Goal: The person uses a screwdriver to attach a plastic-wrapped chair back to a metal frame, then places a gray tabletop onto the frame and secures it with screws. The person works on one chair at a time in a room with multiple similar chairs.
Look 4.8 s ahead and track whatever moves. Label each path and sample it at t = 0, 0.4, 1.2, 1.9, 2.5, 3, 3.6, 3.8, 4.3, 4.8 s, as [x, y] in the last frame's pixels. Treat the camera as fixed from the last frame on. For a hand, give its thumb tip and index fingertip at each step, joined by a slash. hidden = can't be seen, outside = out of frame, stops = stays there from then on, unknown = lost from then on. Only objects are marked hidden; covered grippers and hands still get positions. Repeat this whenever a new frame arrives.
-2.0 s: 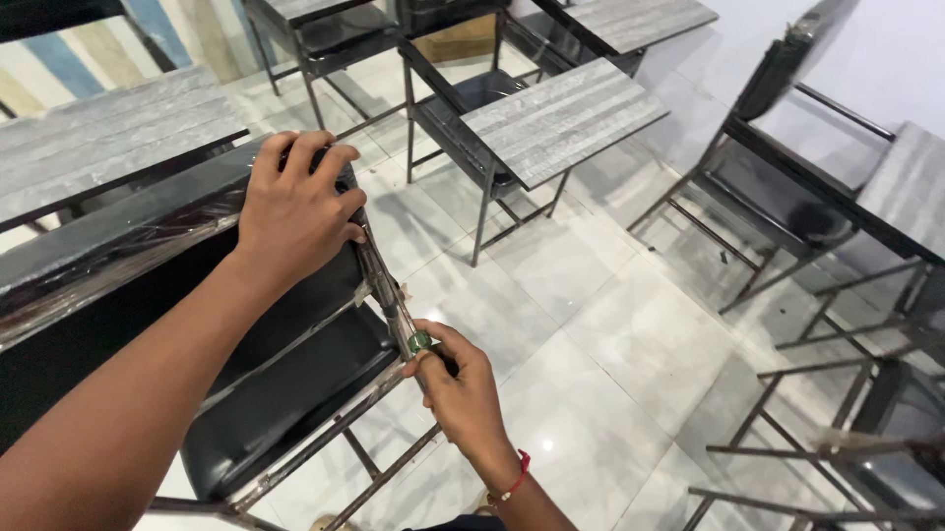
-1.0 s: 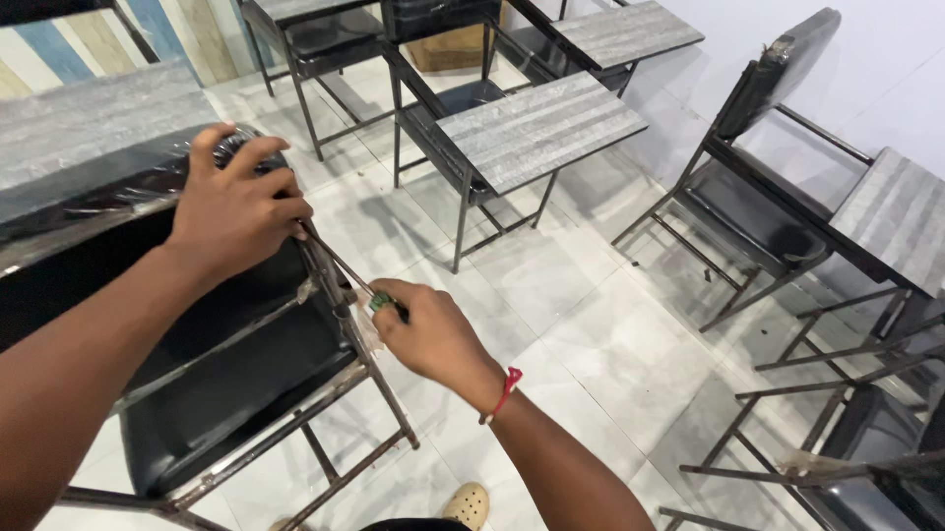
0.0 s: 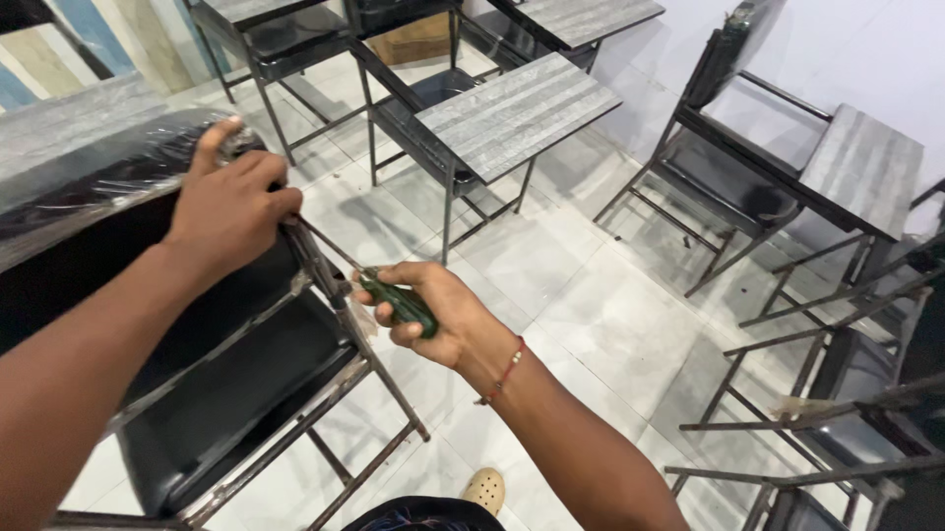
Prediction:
green-handled screwdriver: [363, 274] [358, 257] [382, 268] [427, 250] [366, 176] [359, 188] [355, 192] [355, 203] [358, 243] [407, 311]
left hand: [276, 204]/[286, 213] [281, 201]/[279, 206] [295, 212]/[266, 149] [277, 175]/[217, 98] [303, 187]/[255, 155] [297, 196]/[254, 148] [296, 190]/[256, 134] [269, 192]/[227, 147] [293, 186]/[310, 183] [324, 223]/[309, 207]
right hand: [380, 271]/[355, 276] [381, 294]/[362, 271] [391, 282]/[386, 266] [426, 281]/[423, 259] [315, 212]/[334, 200] [318, 231]/[335, 217] [318, 219]/[337, 206] [332, 229]/[335, 225] [360, 280]/[359, 237] [416, 337]/[406, 303]

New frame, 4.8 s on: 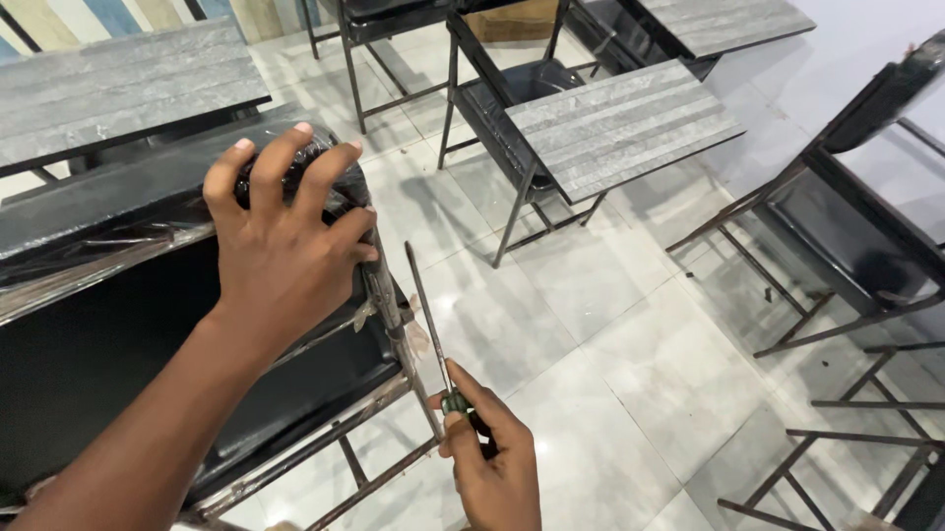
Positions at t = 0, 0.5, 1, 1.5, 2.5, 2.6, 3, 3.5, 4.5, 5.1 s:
green-handled screwdriver: [444, 372] [432, 364] [437, 360] [452, 354] [440, 353] [447, 356] [444, 372] [436, 383] [416, 358] [433, 371]
left hand: [371, 248]/[357, 229] [371, 246]/[362, 220] [376, 239]/[360, 216] [366, 235]/[351, 201] [358, 230]/[340, 206] [366, 233]/[344, 212] [343, 251]/[337, 217] [341, 273]/[355, 221] [345, 265]/[340, 249] [340, 261]/[345, 257]
right hand: [449, 409]/[446, 360] [448, 403]/[439, 353] [452, 392]/[441, 352] [473, 381]/[454, 346] [453, 389]/[439, 340] [459, 386]/[441, 335] [457, 402]/[444, 351] [455, 389]/[418, 361] [427, 410]/[416, 356] [491, 388]/[454, 369]

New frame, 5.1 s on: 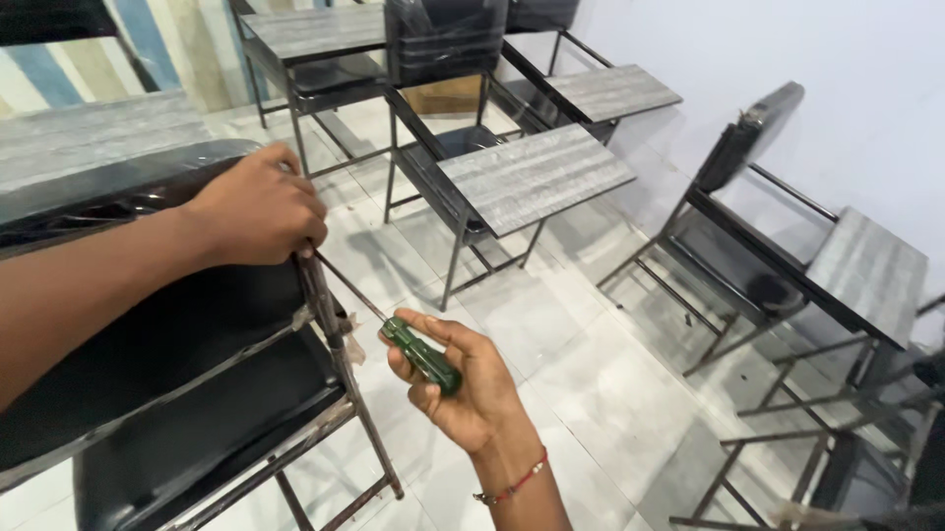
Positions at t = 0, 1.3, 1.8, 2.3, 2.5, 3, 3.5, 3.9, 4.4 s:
left hand: [301, 250]/[306, 247] [322, 254]/[317, 254] [315, 257]/[316, 254] [320, 256]/[319, 252] [320, 255]/[317, 248] [323, 273]/[312, 254] stops
right hand: [433, 325]/[404, 321] [416, 348]/[410, 316] [419, 350]/[410, 334] [428, 350]/[416, 319] [423, 346]/[410, 315] [425, 343]/[404, 350] [418, 343]/[401, 350] [407, 361]/[396, 322] [412, 347]/[390, 335]

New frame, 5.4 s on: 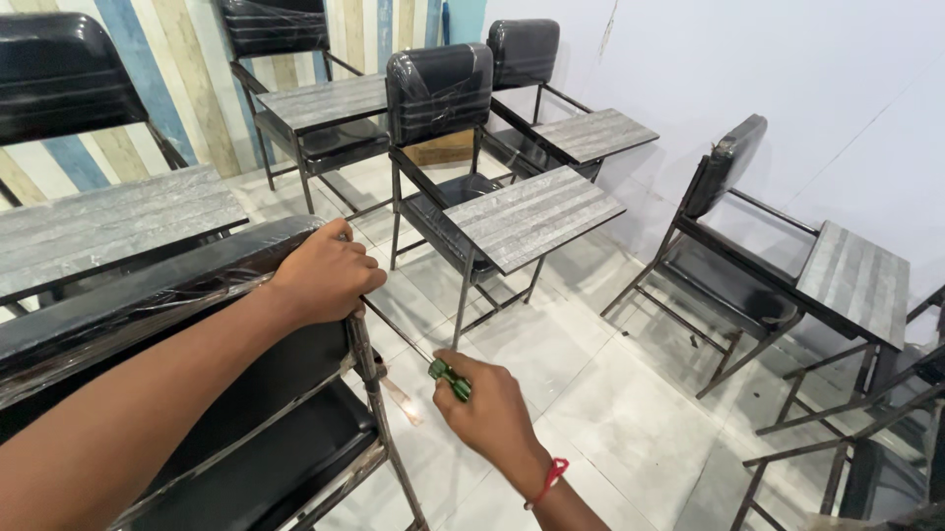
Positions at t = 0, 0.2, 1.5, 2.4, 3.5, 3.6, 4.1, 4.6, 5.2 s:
green-handled screwdriver: [425, 357] [421, 350] [428, 355] [398, 365] [410, 364] [409, 365] [409, 362] stops
left hand: [359, 314]/[358, 292] [361, 310]/[358, 293] [365, 309]/[358, 301] [346, 308]/[360, 268] [352, 292]/[352, 284] stops
right hand: [443, 384]/[433, 361] [443, 385]/[431, 351] [446, 383]/[439, 352] [398, 394]/[406, 385] [424, 386]/[415, 366] [421, 382]/[411, 364] [419, 382]/[410, 363] [420, 378]/[413, 360] [422, 372]/[409, 356]

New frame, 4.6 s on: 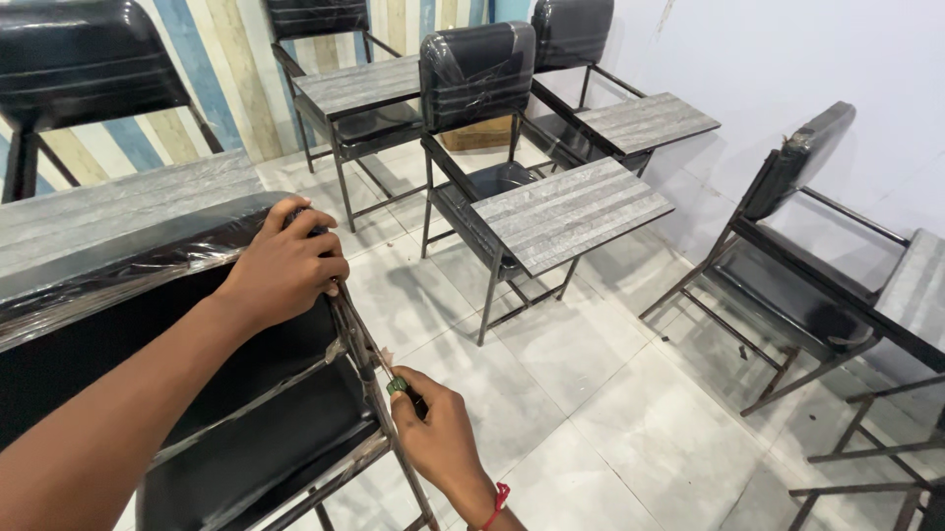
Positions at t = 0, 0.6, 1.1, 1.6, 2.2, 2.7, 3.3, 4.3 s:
left hand: [336, 290]/[335, 280] [336, 291]/[337, 279] [337, 288]/[336, 277] [335, 288]/[341, 282] [337, 283]/[342, 279] [340, 294]/[345, 285] [339, 297]/[338, 287] [348, 300]/[373, 247]
right hand: [395, 393]/[392, 371] [397, 387]/[389, 366] [405, 385]/[401, 355] [407, 367]/[383, 361] [423, 367]/[403, 371] [405, 394]/[411, 354] [393, 406]/[400, 380] [378, 399]/[397, 394]

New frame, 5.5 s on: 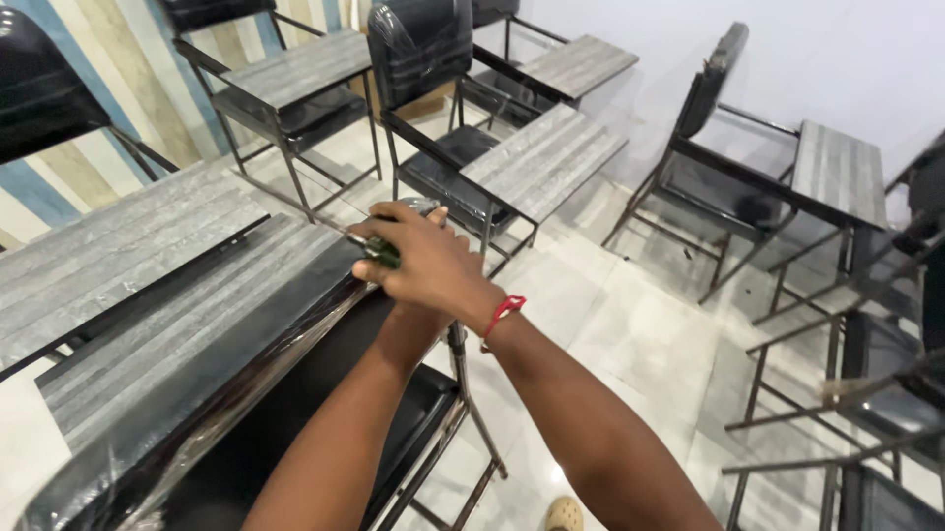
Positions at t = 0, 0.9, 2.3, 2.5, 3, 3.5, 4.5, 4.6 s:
green-handled screwdriver: [363, 242] [345, 227] outside outside outside outside outside outside
left hand: [452, 262]/[445, 240] outside outside outside outside [57, 513]/[65, 511] outside/[78, 507] outside/[74, 500]
right hand: [361, 276]/[357, 234] [341, 265]/[344, 224] outside outside outside outside outside outside

